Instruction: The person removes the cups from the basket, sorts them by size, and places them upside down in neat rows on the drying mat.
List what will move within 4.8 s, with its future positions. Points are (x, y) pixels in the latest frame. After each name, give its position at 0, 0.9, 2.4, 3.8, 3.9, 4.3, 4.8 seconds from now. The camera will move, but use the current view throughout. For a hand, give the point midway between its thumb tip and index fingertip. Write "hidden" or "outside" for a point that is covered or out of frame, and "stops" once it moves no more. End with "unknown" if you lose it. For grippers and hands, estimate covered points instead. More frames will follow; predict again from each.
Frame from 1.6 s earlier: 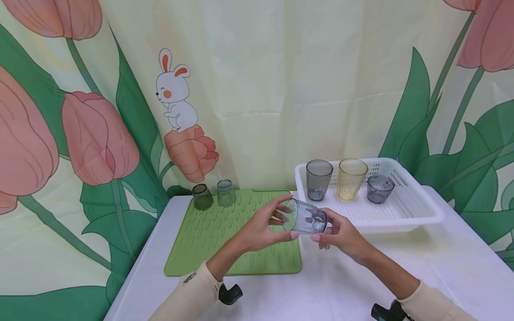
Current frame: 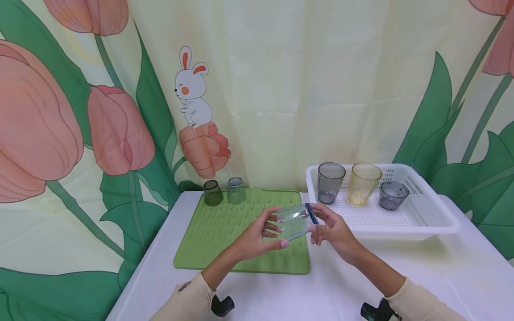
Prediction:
small clear blue cup: (296, 221) (273, 202) (258, 189) stops
left hand: (288, 225) (240, 245) (194, 254) stops
right hand: (310, 218) (279, 195) (259, 184) (260, 184) (261, 184) (264, 182) (260, 187)

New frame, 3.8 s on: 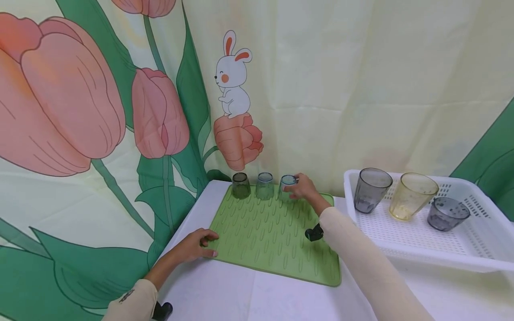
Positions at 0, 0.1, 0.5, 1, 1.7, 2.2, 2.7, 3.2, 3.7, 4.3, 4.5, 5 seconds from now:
right hand: (292, 184) (292, 183) (296, 181) (293, 186) (322, 203) (383, 215) (434, 203) (451, 200) (454, 207) (454, 210) (450, 212) (450, 218)

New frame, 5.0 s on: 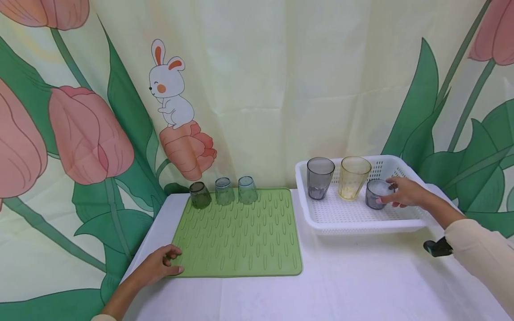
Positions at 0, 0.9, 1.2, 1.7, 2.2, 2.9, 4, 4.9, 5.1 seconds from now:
small smoky gray cup: (378, 193) (379, 197) (377, 195) (362, 195) (332, 217) (309, 237) (311, 238) (307, 241) (308, 242)
left hand: (184, 264) (198, 255) (217, 243) (247, 226) (276, 218) (307, 235) (309, 235) (299, 237) (299, 239)
right hand: (387, 192) (383, 194) (383, 191) (370, 191) (337, 215) (314, 237) (304, 252) (318, 248) (319, 246)

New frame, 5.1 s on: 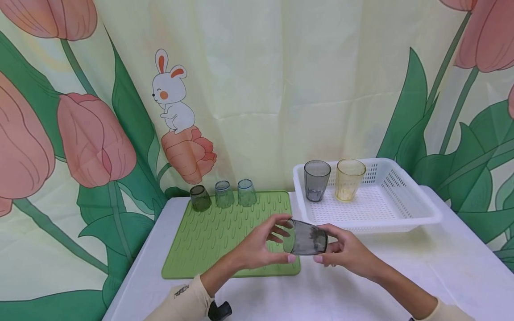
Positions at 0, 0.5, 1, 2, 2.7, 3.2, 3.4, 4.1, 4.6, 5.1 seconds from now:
small smoky gray cup: (305, 238) (305, 240) (303, 241) (279, 231) (264, 212) (258, 201) (259, 200) (264, 197) stops
left hand: (297, 237) (296, 240) (294, 241) (262, 241) (200, 260) (179, 265) stops
right hand: (317, 244) (318, 243) (316, 243) (293, 226) (270, 205) (262, 193) (262, 193) (269, 190) (272, 189) (272, 186)

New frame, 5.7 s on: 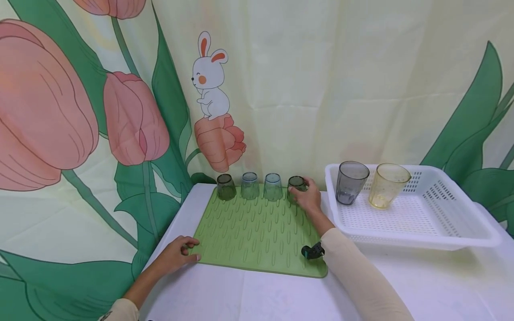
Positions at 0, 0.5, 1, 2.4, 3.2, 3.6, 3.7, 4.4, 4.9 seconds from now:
left hand: (201, 253) (201, 253) (201, 253) (263, 231) (305, 219) (320, 211) (323, 206) (333, 200) (343, 199)
right hand: (299, 183) (300, 183) (301, 182) (318, 217) (385, 178) (403, 166) (403, 167) (398, 179) (397, 187)

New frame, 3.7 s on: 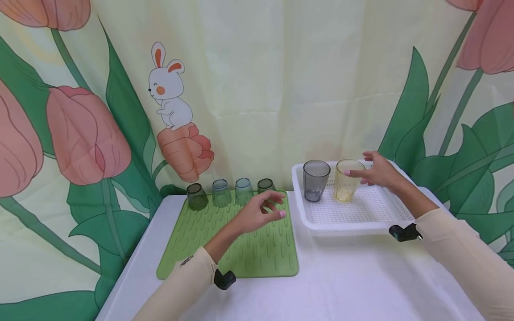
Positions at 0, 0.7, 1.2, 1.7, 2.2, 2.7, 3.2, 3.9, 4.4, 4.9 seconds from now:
tall clear yellow cup: (348, 180) (348, 181) (349, 188) (350, 190) (342, 199) (332, 216) (325, 220) (327, 219) (326, 218) (332, 219)
left hand: (288, 206) (297, 199) (306, 197) (314, 190) (327, 191) (332, 208) (327, 207) (330, 203) (321, 201) (311, 210)
right hand: (358, 162) (356, 173) (356, 180) (357, 181) (350, 192) (340, 210) (333, 223) (319, 241) (331, 240) (354, 235)

